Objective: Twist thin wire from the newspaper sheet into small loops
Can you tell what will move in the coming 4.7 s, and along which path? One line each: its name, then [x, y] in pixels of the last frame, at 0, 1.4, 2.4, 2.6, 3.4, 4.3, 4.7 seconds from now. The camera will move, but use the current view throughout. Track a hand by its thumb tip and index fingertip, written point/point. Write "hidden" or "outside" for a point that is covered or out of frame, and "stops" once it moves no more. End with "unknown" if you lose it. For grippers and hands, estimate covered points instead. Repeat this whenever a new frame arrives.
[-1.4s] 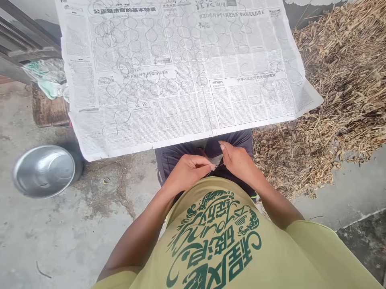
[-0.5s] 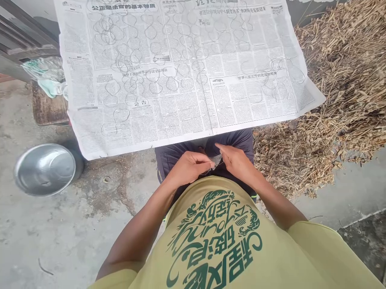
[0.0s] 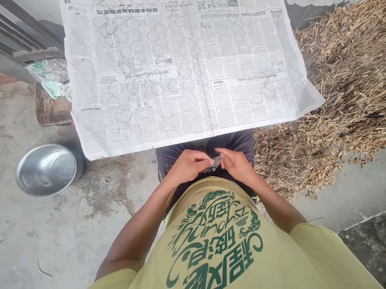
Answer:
thin wire loop: [216, 162] [207, 149] [211, 150] [211, 150] [211, 146] [213, 144] [213, 143]
left hand: [217, 162]/[213, 166] [215, 152]/[216, 150] [221, 157]/[218, 156] [221, 156]/[218, 156] [221, 154]/[221, 154] [221, 152]/[220, 153] [218, 153]/[218, 150]
right hand: [221, 155]/[212, 151] [218, 150]/[212, 148] [222, 160]/[211, 151] [221, 160]/[213, 150] [225, 151]/[220, 151] [224, 150]/[218, 148] [223, 151]/[226, 165]

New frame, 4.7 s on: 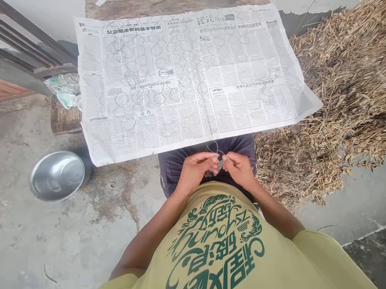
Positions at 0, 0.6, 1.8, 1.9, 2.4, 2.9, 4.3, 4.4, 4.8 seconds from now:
thin wire loop: [213, 149] [214, 151] [210, 152] [209, 152] [204, 153] stops
left hand: [218, 158]/[218, 155] [221, 161]/[221, 157] [204, 144]/[211, 144] [203, 143]/[210, 144] [199, 152]/[205, 155] [198, 144]/[204, 149] [200, 147]/[206, 150] [204, 151]/[208, 154] [210, 156]/[209, 160]
right hand: [223, 157]/[226, 170] [223, 160]/[230, 172] [218, 155]/[223, 168] [216, 153]/[219, 165] [205, 156]/[213, 167] [210, 149]/[209, 157] [202, 165]/[210, 170] [202, 166]/[210, 170] [202, 172]/[207, 173]

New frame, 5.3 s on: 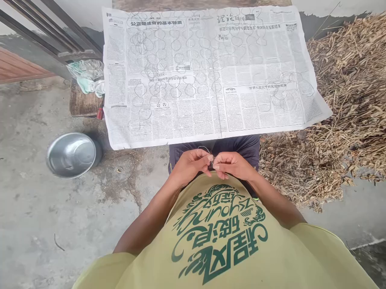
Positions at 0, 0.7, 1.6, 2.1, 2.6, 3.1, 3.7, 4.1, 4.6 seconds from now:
thin wire loop: [206, 153] [212, 155] [207, 146] [153, 124] [149, 118] [159, 113] stops
thin wire loop: hidden hidden hidden hidden hidden hidden [275, 110] [290, 110] [290, 104]
left hand: [217, 157]/[211, 163] [213, 149]/[213, 158] [208, 149]/[208, 155] [149, 126]/[155, 135] [150, 124]/[154, 128] [183, 141]/[184, 144] [191, 145]/[192, 146] [198, 147]/[199, 149] [202, 149]/[203, 151]
right hand: [214, 167]/[216, 170] [217, 156]/[216, 163] [211, 153]/[218, 167] [206, 159]/[211, 171] [214, 158]/[218, 170] [263, 115]/[263, 113] [270, 107]/[267, 115] [298, 94]/[293, 108] [288, 95]/[298, 97]

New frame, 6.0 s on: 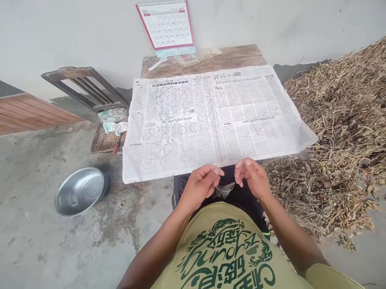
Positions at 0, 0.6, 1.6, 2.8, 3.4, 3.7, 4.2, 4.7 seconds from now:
thin wire loop: [229, 167] [229, 174] [220, 171] [224, 180] [222, 176] [223, 176] [227, 178] [222, 176]
left hand: [221, 168]/[223, 175] [229, 183]/[230, 192] [219, 178]/[221, 185] [216, 177]/[222, 180] [221, 181]/[228, 185] [222, 179]/[224, 180] [222, 184]/[224, 187] [215, 180]/[219, 179]
right hand: [246, 161]/[237, 169] [236, 170]/[233, 170] [233, 185]/[227, 188] [229, 177]/[226, 181] [229, 178]/[224, 180] [227, 179]/[223, 180] [232, 173]/[228, 166] [229, 170]/[223, 171]

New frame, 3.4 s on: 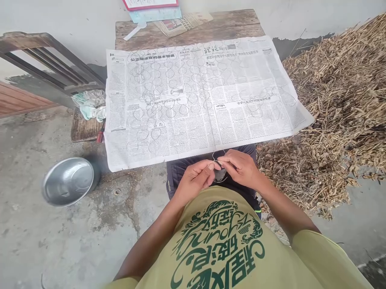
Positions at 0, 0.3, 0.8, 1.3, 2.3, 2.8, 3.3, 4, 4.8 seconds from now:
thin wire loop: [215, 161] [217, 160] [220, 162] [215, 160] [213, 166] [212, 168] [211, 164] [213, 170] [206, 158]
left hand: [214, 165]/[221, 169] [215, 163]/[218, 164] [215, 168]/[217, 171] [208, 164]/[213, 163] [208, 169]/[213, 166] [208, 165]/[211, 172] [207, 168]/[210, 161] [209, 171]/[217, 173] [213, 170]/[216, 168]
right hand: [222, 162]/[218, 164] [220, 163]/[216, 164] [226, 156]/[221, 150] [222, 154]/[216, 156] [220, 159]/[214, 161] [218, 161]/[210, 161] [220, 155]/[215, 156] [218, 162]/[215, 167] [220, 155]/[219, 156]

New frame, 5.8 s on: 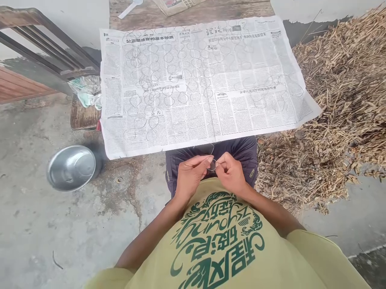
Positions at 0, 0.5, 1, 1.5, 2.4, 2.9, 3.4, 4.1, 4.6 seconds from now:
thin wire loop: [212, 157] [212, 161] [213, 167] [215, 167] [213, 165] [210, 163] [208, 159] stops
left hand: [212, 158]/[212, 157] [214, 167]/[212, 170] [219, 175]/[212, 177] [220, 178]/[213, 179] [220, 176]/[212, 180] [215, 174]/[210, 177] [213, 170]/[207, 175] [213, 169]/[207, 171] [215, 172]/[209, 176]
right hand: [215, 166]/[220, 168] [222, 161]/[213, 160] [218, 165]/[219, 162] [220, 165]/[230, 159] [216, 162]/[228, 159] [218, 157]/[230, 157] [221, 155]/[224, 157] [217, 155]/[217, 158] [215, 158]/[222, 164]

